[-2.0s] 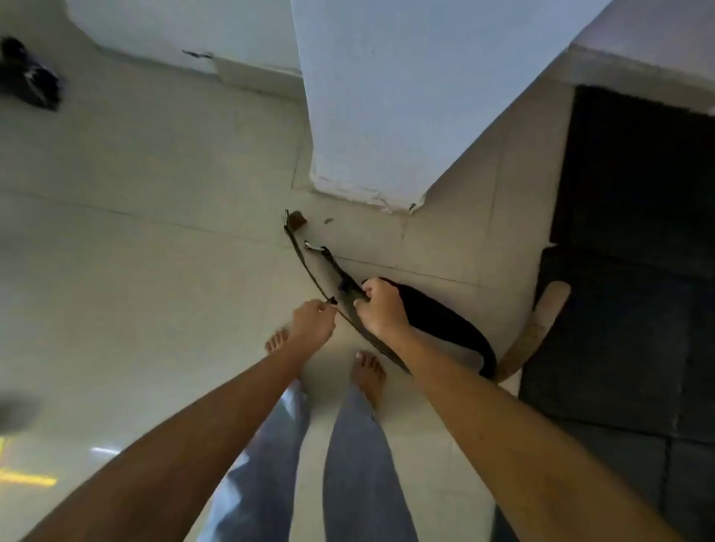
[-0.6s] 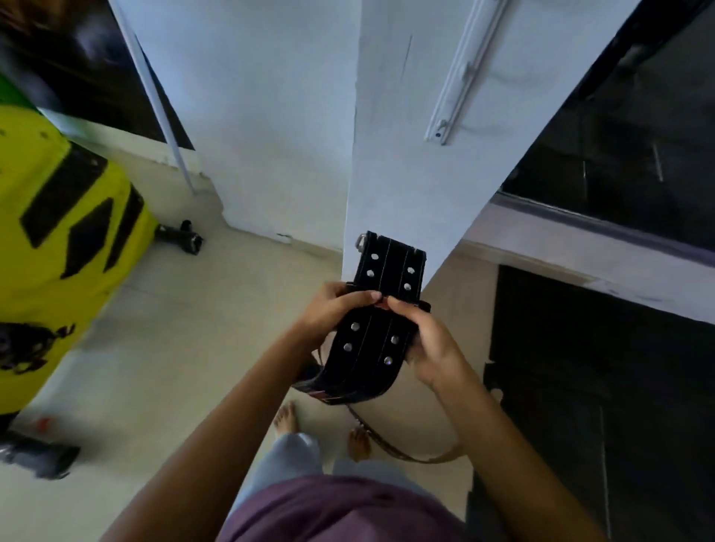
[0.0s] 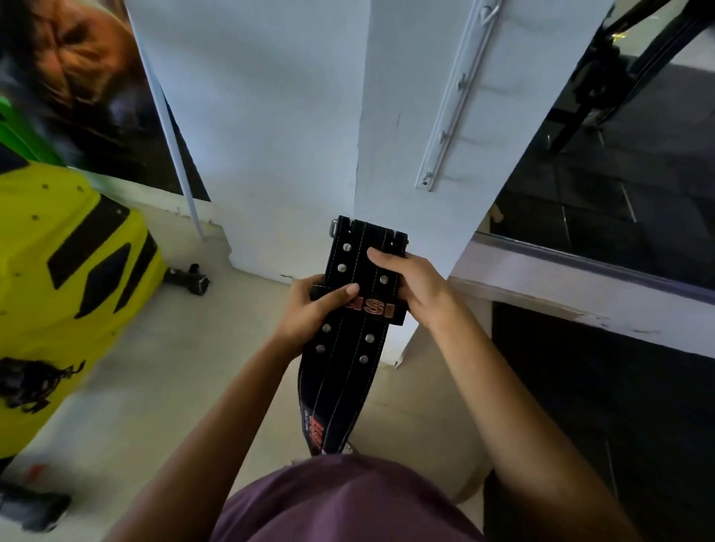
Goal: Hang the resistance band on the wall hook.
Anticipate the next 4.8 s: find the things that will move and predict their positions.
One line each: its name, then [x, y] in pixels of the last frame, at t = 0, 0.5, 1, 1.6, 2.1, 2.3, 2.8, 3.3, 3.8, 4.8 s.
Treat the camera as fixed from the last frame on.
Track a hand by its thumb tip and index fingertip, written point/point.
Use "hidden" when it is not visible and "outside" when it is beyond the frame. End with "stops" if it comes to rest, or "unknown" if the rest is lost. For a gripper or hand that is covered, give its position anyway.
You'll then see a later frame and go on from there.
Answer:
wide black USI weightlifting belt: [335, 391] [308, 387] [280, 375] [299, 400] [329, 386] [329, 379] [351, 388] [392, 403] [419, 323] hidden
left hand: [354, 288]/[357, 288] [308, 284]/[311, 287] [298, 277]/[300, 277] [298, 270]/[306, 273] [329, 366]/[333, 347] [343, 313]/[340, 297] [362, 348]/[362, 328] [387, 242]/[393, 250] [412, 148]/[420, 170] unknown
right hand: [370, 256]/[364, 258] [324, 286]/[322, 285] [298, 352]/[299, 333] [320, 279]/[323, 273] [353, 274]/[359, 269] [361, 282]/[367, 277] [386, 277]/[391, 272] [400, 292]/[400, 284] [452, 153]/[443, 162] unknown

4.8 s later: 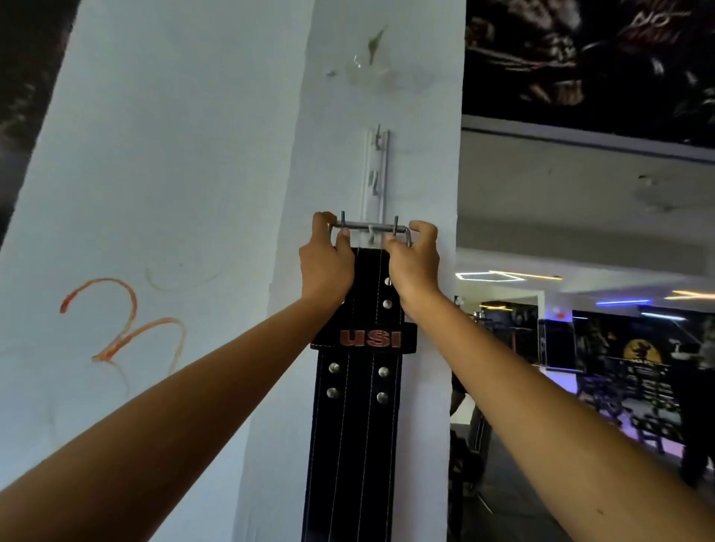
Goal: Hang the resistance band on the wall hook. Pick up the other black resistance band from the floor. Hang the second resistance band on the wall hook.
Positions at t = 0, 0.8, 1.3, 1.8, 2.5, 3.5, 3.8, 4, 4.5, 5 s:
wide black USI weightlifting belt: [353, 469] outside stops
left hand: [341, 229]/[338, 222] outside/[264, 531] outside unknown
right hand: [390, 234]/[400, 228] outside/[305, 500] outside unknown

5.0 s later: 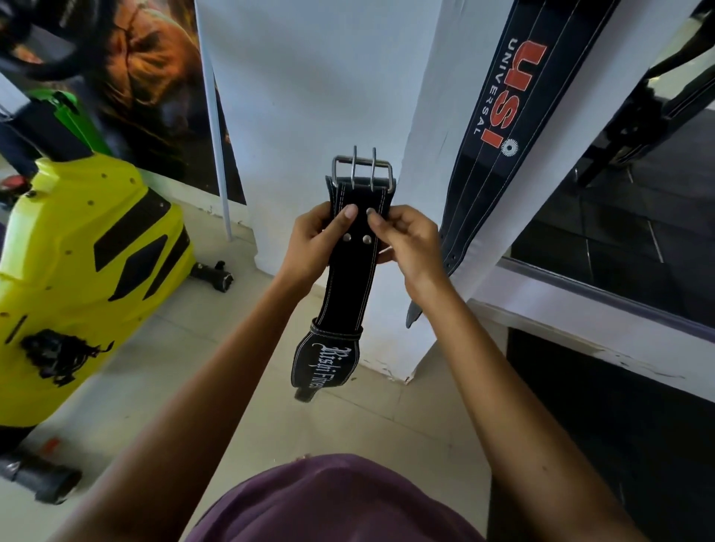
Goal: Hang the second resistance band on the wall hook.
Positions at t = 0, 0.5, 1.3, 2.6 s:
black weightlifting belt with white lettering and tan backing: [333, 339] [351, 335] [379, 316] outside
left hand: [354, 211]/[355, 223] [350, 244]/[347, 238] [386, 211]/[367, 186] unknown
right hand: [372, 217]/[373, 221] [364, 205]/[366, 210] [398, 206]/[406, 199] unknown

